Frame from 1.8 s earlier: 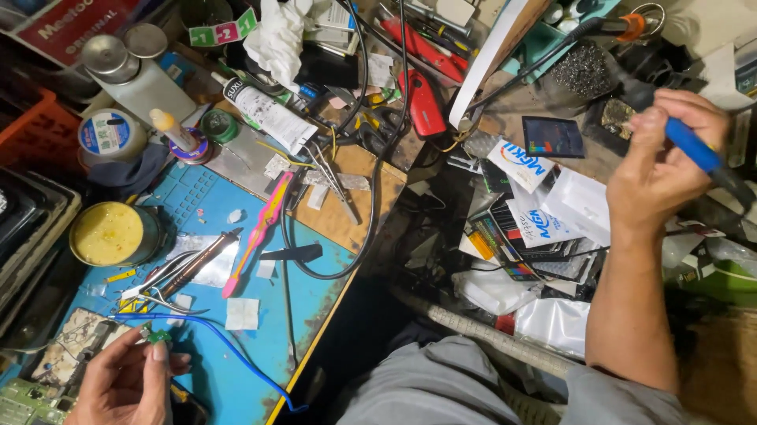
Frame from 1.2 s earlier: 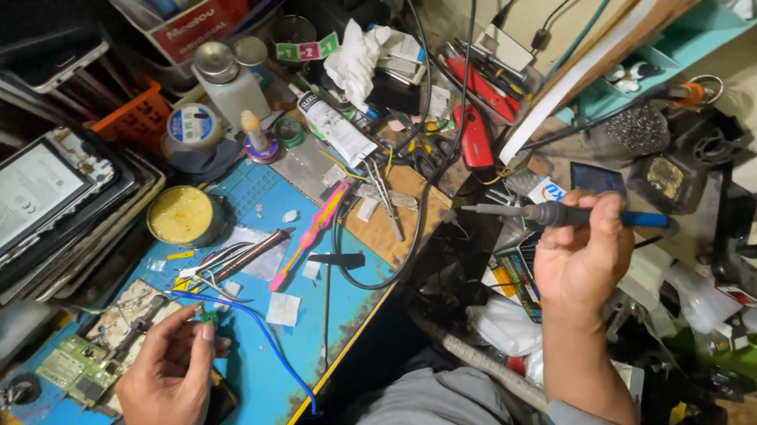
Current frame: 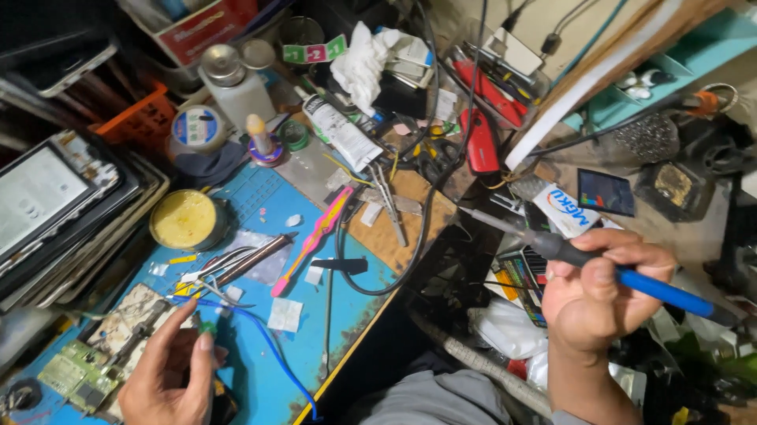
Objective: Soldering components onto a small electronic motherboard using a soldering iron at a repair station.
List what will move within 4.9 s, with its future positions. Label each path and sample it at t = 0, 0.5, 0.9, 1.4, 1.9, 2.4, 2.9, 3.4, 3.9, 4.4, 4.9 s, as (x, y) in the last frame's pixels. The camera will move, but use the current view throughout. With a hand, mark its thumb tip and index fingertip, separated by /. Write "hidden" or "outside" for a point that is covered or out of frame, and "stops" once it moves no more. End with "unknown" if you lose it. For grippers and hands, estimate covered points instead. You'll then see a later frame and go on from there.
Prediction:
blue and gray soldering iron: (597, 266) outside outside (738, 317) (506, 229) (391, 207) (380, 211) (382, 212) (381, 213) (379, 213) (387, 197)
small green circuit board: (206, 329) (349, 282) hidden hidden hidden (233, 329) (248, 328) stops
left hand: (205, 333)/(190, 299) (355, 295)/(346, 265) (595, 181)/(604, 162) (547, 247)/(572, 217) (258, 325)/(255, 305) (233, 341)/(235, 322) (247, 345)/(242, 321) stops
right hand: (598, 259)/(617, 258) outside outside (753, 314)/(751, 319) (494, 221)/(521, 224) (370, 198)/(395, 197) (362, 203)/(387, 203) (364, 204)/(390, 204) (364, 205)/(390, 203) (361, 205)/(387, 203) (367, 186)/(400, 187)

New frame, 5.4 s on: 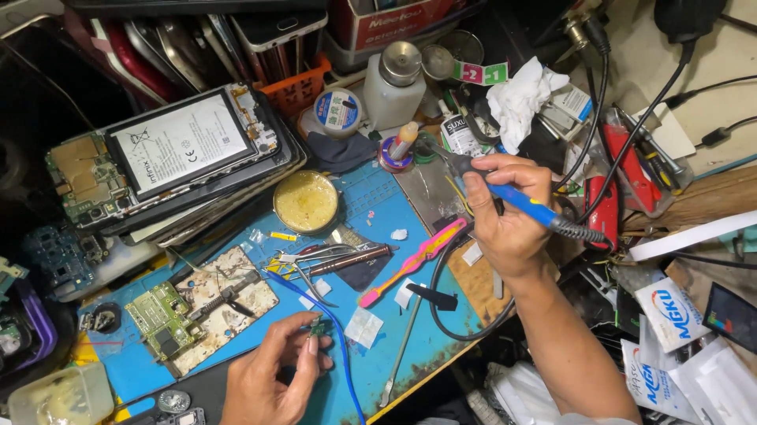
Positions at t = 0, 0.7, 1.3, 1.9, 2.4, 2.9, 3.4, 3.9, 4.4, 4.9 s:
blue and gray soldering iron: (497, 189) (489, 188) (508, 272) (499, 269) (499, 269) (522, 278) (456, 349) (431, 361) (425, 361) (423, 361)
small green circuit board: (318, 327) (320, 328) (320, 327) (321, 328) (321, 328) (317, 323) (303, 312) (299, 310) stops
left hand: (315, 344)/(317, 316) (314, 345)/(316, 315) (314, 345)/(316, 314) (317, 346)/(316, 315) (316, 346)/(316, 316) (314, 340)/(309, 322) (299, 324)/(298, 314) (293, 322)/(294, 312) stops
right hand: (471, 178)/(494, 178) (462, 180)/(486, 179) (486, 260)/(514, 265) (480, 256)/(508, 262) (481, 256)/(507, 263) (508, 259)/(541, 266) (439, 343)/(472, 339) (407, 357)/(440, 354) (400, 357)/(430, 353) (399, 357)/(431, 352)

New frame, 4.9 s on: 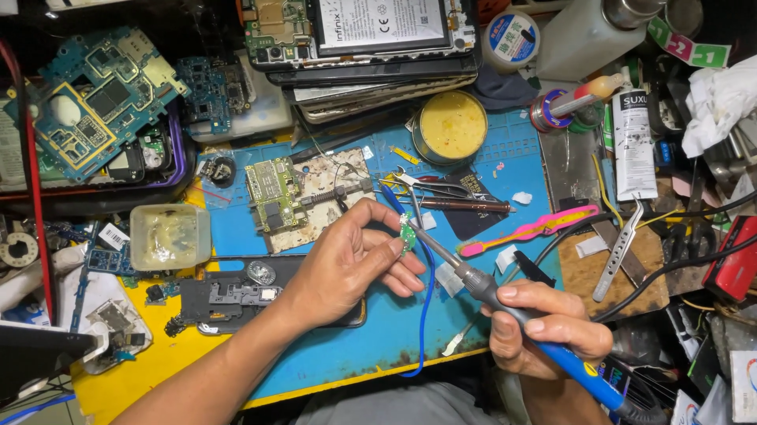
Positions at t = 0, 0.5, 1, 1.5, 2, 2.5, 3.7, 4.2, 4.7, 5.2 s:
blue and gray soldering iron: (532, 332) (533, 332) (538, 343) (527, 345) (535, 345) (563, 328) (540, 340) (535, 341) stops
right hand: (503, 318)/(547, 327) (505, 318)/(547, 329) (510, 331)/(549, 343) (497, 334)/(535, 349) (506, 338)/(550, 347) (556, 325)/(592, 320) (525, 336)/(569, 343) (520, 337)/(565, 345) (515, 338)/(557, 344) (512, 339)/(557, 347)

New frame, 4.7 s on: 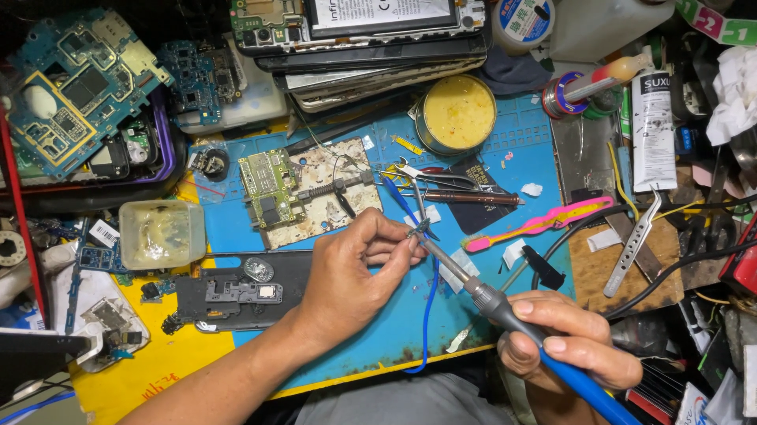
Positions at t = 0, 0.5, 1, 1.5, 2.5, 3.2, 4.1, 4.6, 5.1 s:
blue and gray soldering iron: (539, 345) (537, 347) (542, 349) (598, 354) (605, 337) (597, 334) (592, 332) stops
small green circuit board: (418, 233) (418, 232) (419, 232) (413, 240) (411, 250) stops
left hand: (415, 247)/(406, 244) (414, 245)/(407, 244) (412, 243)/(409, 240) (409, 250)/(390, 249) (404, 244)/(418, 233) (406, 244)/(422, 243) stops
right hand: (521, 339)/(566, 346) (518, 342)/(566, 350) (524, 345)/(570, 352) (606, 351)/(628, 348) (606, 327)/(636, 334) (600, 324)/(632, 333) (592, 323)/(627, 332) stops

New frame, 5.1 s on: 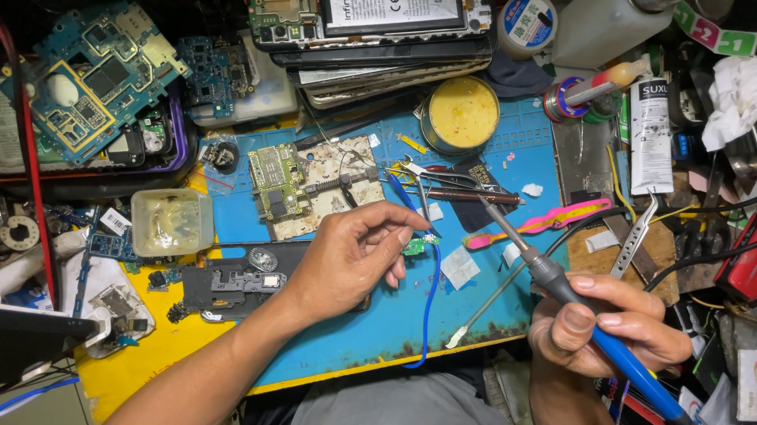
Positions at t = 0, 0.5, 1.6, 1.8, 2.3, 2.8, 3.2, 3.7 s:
blue and gray soldering iron: (587, 323) (589, 323) (708, 411) (698, 402) outside outside outside outside
small green circuit board: (418, 244) (417, 245) (417, 248) (416, 247) (414, 246) (415, 247) (403, 240) (404, 227)
left hand: (408, 233)/(426, 232) (408, 232)/(425, 225) (407, 234)/(420, 230) (405, 233)/(419, 229) (401, 237)/(415, 227) (402, 237)/(414, 231) (398, 230)/(406, 215) (403, 226)/(401, 210)
right hand: (585, 313)/(619, 322) (586, 312)/(620, 324) (725, 409)/(736, 406) (709, 399)/(722, 398) outside outside outside outside

